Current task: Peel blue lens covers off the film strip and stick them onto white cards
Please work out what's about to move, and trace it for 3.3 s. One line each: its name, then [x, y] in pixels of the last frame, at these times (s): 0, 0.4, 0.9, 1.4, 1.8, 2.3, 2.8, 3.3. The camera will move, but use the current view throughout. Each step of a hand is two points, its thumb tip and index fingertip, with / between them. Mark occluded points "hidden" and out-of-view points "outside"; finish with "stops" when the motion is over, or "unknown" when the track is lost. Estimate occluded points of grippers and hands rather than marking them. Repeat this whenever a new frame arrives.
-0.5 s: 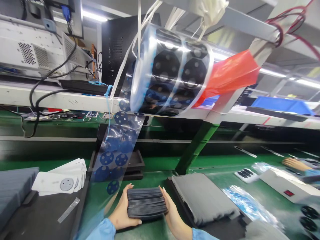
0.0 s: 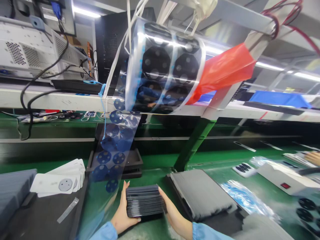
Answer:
left hand: [139, 219]/[123, 180] [143, 220]/[123, 181] [141, 220]/[121, 183] [141, 219]/[122, 181] [137, 214]/[132, 191] [139, 216]/[132, 192] [138, 216]/[133, 191] [142, 219]/[129, 183]

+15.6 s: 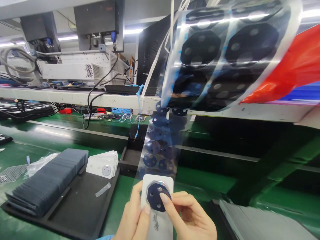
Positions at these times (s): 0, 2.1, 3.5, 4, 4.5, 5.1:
film strip of blue lens covers: [161, 152] [161, 152] [161, 152] [164, 174] [170, 167] [172, 166]
white card: [157, 212] [170, 220] [190, 235] stops
white card: [100, 167] [100, 167] [103, 176] [127, 222] [134, 228] [134, 234]
blue lens cover: [159, 197] [168, 198] [182, 212] stops
left hand: [149, 199]/[152, 182] [145, 188]/[146, 180] [100, 158]/[102, 159] [140, 197]/[141, 203] [146, 208]/[149, 213] [147, 213]/[147, 218]
right hand: [161, 195]/[169, 208] [180, 201]/[185, 192] [154, 220]/[159, 195] [159, 220]/[162, 199] [151, 218]/[149, 215] [145, 228]/[146, 208]

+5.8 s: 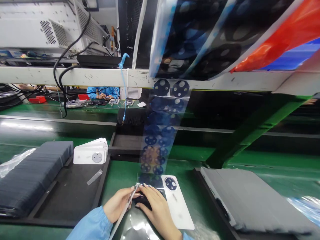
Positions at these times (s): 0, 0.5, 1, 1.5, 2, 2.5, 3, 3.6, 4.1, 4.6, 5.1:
white card: [125, 210] [123, 210] [128, 210] [143, 213] [144, 215] [144, 216] [144, 217] [144, 217] [150, 223] [149, 221] [180, 198]
blue lens cover: hidden [144, 191] [153, 193] [145, 198] [146, 197] [146, 197] [146, 198] [143, 197] [145, 204] [148, 201] [172, 179]
left hand: [137, 186]/[140, 190] [136, 186]/[139, 188] [134, 184]/[133, 181] [143, 194]/[140, 188] [142, 195]/[142, 188] [143, 196]/[141, 188] [145, 197]/[142, 190] [148, 200]/[137, 194] [152, 209]/[143, 199] [150, 205]/[143, 195] [106, 168]/[105, 161]
right hand: [139, 201]/[138, 187] [147, 202]/[138, 198] [152, 193]/[155, 197] [146, 195]/[151, 199] [146, 195]/[151, 198] [146, 194]/[151, 197] [146, 194]/[150, 199] [145, 194]/[148, 191] [144, 193]/[148, 198] [150, 190]/[151, 198] [176, 181]/[175, 177]

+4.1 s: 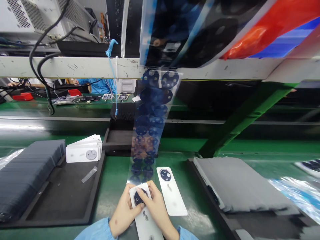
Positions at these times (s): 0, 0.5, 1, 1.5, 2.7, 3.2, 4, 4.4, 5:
film strip of blue lens covers: [146, 137] [146, 137] [146, 137] [147, 149] [148, 143] [148, 133] stops
white card: [146, 215] [145, 212] [174, 188] [178, 190] stops
white card: [82, 154] [82, 154] [80, 155] [82, 155] [118, 192] [134, 198] [149, 206] [150, 207] [149, 210]
blue lens cover: [141, 197] [143, 194] [166, 171] [171, 174] stops
blue lens cover: hidden hidden [147, 202] [147, 202] [146, 191] [151, 189] [146, 189] stops
left hand: [147, 201]/[139, 193] [145, 198]/[138, 188] [100, 166]/[99, 158] [91, 158]/[89, 144] [119, 169]/[116, 170] [132, 176]/[130, 179] [144, 191]/[143, 185] stops
right hand: [139, 186]/[143, 191] [145, 183]/[146, 191] [170, 173]/[170, 169] [143, 218]/[140, 180] [150, 191]/[143, 195] [151, 183]/[154, 188] [148, 185]/[152, 190] stops

